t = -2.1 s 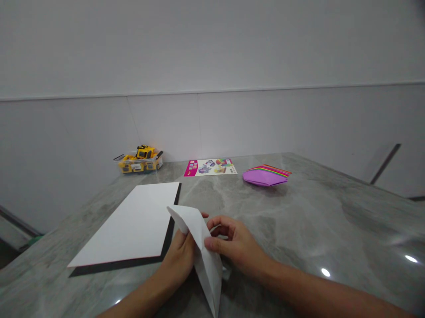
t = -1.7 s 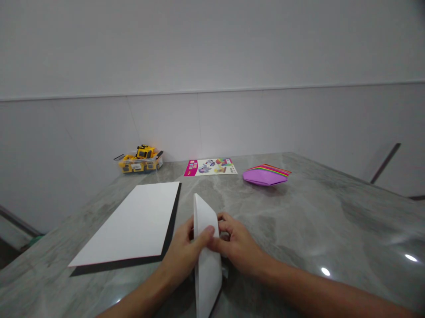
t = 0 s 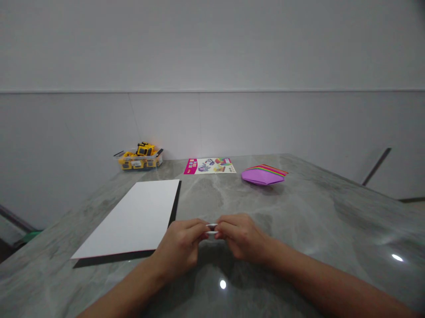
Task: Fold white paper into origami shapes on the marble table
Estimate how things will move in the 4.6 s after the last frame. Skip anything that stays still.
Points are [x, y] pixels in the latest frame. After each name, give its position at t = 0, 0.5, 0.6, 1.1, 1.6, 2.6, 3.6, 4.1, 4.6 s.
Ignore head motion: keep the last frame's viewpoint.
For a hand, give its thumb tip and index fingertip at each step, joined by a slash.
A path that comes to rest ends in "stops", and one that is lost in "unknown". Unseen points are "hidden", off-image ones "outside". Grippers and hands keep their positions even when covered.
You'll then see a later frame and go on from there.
white origami boat: [211, 231] [210, 239] [210, 238] [214, 238] [209, 216] [213, 231] [199, 224] [197, 223] [210, 222]
stack of colorful origami boats: [264, 175] [264, 175] [264, 175] [264, 175] [264, 175] [264, 175] [264, 178] [245, 181] [234, 184]
left hand: [204, 234]/[214, 239] [205, 234]/[208, 247] [203, 229]/[206, 238] [199, 227]/[197, 236] [212, 219]/[214, 225] [209, 217]/[214, 224] [191, 202]/[207, 208] [192, 202]/[202, 203] [211, 218]/[206, 199]
right hand: [221, 234]/[218, 240] [218, 237]/[220, 247] [218, 231]/[217, 237] [220, 230]/[237, 238] [228, 195]/[217, 210] [218, 212]/[217, 232] [263, 182]/[275, 171] [247, 192]/[254, 173] [213, 221]/[212, 223]

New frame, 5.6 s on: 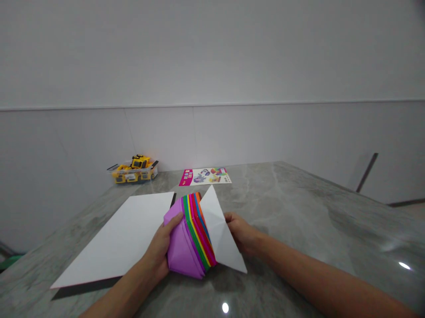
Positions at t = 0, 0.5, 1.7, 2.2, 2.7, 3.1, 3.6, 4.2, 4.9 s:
white origami boat: [220, 231] [228, 227] [227, 237] [228, 242] [228, 251] [228, 253] [227, 256] [228, 260] [234, 244]
stack of colorful origami boats: [189, 237] [195, 241] [196, 247] [198, 250] [201, 257] [202, 260] [202, 261] [203, 261] [207, 247]
left hand: [186, 216]/[190, 215] [186, 217]/[192, 218] [191, 222]/[192, 219] [194, 224]/[194, 219] [199, 230]/[200, 227] [200, 230]/[202, 228] [201, 235]/[203, 232] [202, 239]/[204, 236] [189, 227]/[196, 226]
right hand: [215, 232]/[208, 230] [220, 221]/[214, 222] [215, 234]/[205, 227] [220, 237]/[207, 230] [210, 247]/[199, 241] [214, 252]/[201, 246] [209, 259]/[197, 249] [206, 265]/[196, 258] [216, 236]/[210, 230]

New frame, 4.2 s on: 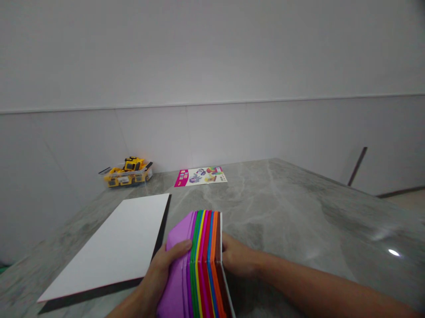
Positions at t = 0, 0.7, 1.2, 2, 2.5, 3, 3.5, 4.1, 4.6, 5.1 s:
white origami boat: [222, 262] [229, 245] [227, 248] [222, 247] [219, 241] [219, 242] [220, 242] [220, 241] [219, 241] [223, 258]
stack of colorful origami boats: [196, 265] [201, 250] [201, 255] [199, 255] [197, 249] [196, 249] [196, 249] [196, 247] [195, 247] [197, 258]
left hand: [196, 242]/[199, 239] [183, 230]/[190, 228] [189, 233]/[194, 228] [195, 238]/[193, 225] [192, 236]/[191, 222] [195, 238]/[193, 220] [196, 238]/[192, 220] [193, 236]/[190, 221] [188, 236]/[189, 222] [199, 257]/[198, 234]
right hand: [199, 270]/[190, 262] [211, 238]/[204, 232] [210, 244]/[203, 239] [204, 242]/[202, 246] [213, 214]/[207, 222] [207, 233]/[199, 228] [209, 232]/[202, 227] [207, 230]/[201, 227] [213, 220]/[219, 235] [202, 275]/[189, 258]

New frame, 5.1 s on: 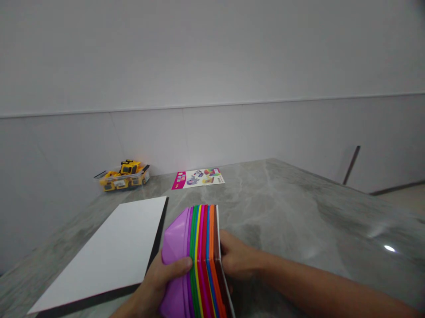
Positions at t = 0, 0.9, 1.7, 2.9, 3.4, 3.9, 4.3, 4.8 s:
white origami boat: [220, 260] [221, 247] [218, 252] [251, 183] [257, 186] [264, 190] stops
stack of colorful origami boats: [195, 261] [199, 250] [195, 253] [239, 191] [243, 192] [250, 192] stops
white paper sheet: [112, 247] [112, 247] [112, 247] [112, 247] [112, 247] [114, 248] [118, 244] [137, 240]
stack of colored paper sheets: [114, 253] [114, 253] [114, 253] [114, 253] [114, 253] [114, 253] [120, 250] [136, 247]
left hand: [196, 259]/[195, 236] [197, 244]/[198, 232] [197, 252]/[205, 246] [187, 235]/[191, 233] [162, 229]/[148, 227] [158, 225]/[144, 226] [131, 224]/[102, 236] [140, 223]/[117, 227]
right hand: [200, 277]/[186, 260] [203, 243]/[198, 239] [198, 283]/[193, 279] [239, 191]/[242, 193] [241, 191]/[243, 184] [222, 220]/[223, 207] [226, 218]/[226, 210] [222, 222]/[220, 214]

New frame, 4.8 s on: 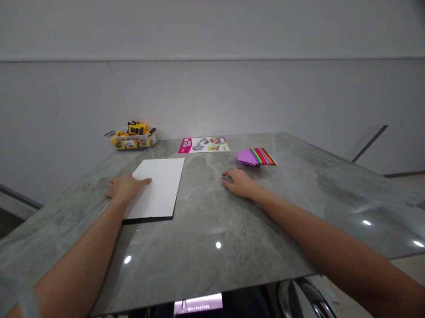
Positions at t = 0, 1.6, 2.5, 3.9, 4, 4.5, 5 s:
white paper sheet: [149, 187] [177, 189] [188, 169] [193, 177] [192, 179] [184, 187] [189, 179]
stack of colored paper sheets: [149, 192] [180, 194] hidden hidden hidden hidden [106, 193]
left hand: [151, 177]/[131, 178] [167, 183]/[164, 180] unknown
right hand: [223, 182]/[222, 176] [208, 182]/[211, 176] [217, 172]/[216, 169] [217, 175]/[215, 173] [217, 176]/[215, 174] [219, 185]/[214, 186] [215, 177]/[214, 177]

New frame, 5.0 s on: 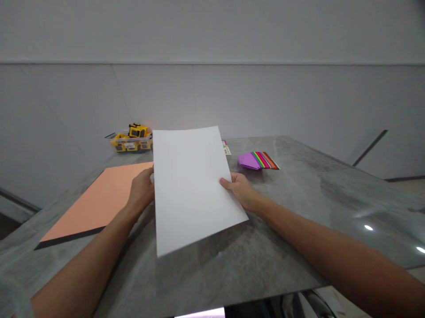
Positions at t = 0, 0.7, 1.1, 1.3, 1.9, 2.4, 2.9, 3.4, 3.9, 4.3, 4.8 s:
white origami boat: [273, 161] [277, 159] [287, 158] stops
stack of colorful origami boats: [258, 161] [261, 160] [271, 158] stops
white paper sheet: [194, 186] [199, 183] [203, 183] [211, 206] [201, 204] [205, 182] [200, 170] [198, 176] [208, 186] [204, 207] [207, 209]
left hand: [160, 166]/[165, 166] [177, 184]/[178, 178] [180, 182]/[181, 176] [186, 185]/[188, 183] [161, 170]/[173, 179] [173, 179]/[173, 175] [163, 180]/[159, 178] [163, 172]/[162, 163] [177, 187]/[176, 180] [194, 193]/[200, 186] [185, 196]/[185, 186]
right hand: [218, 182]/[216, 182] [237, 164]/[245, 152] [247, 158]/[243, 156] [252, 154]/[237, 163] [237, 177]/[234, 176] [241, 163]/[236, 167] [246, 160]/[242, 157] [239, 167]/[240, 159] [247, 155]/[232, 150] [212, 202]/[204, 182] [219, 206]/[205, 189]

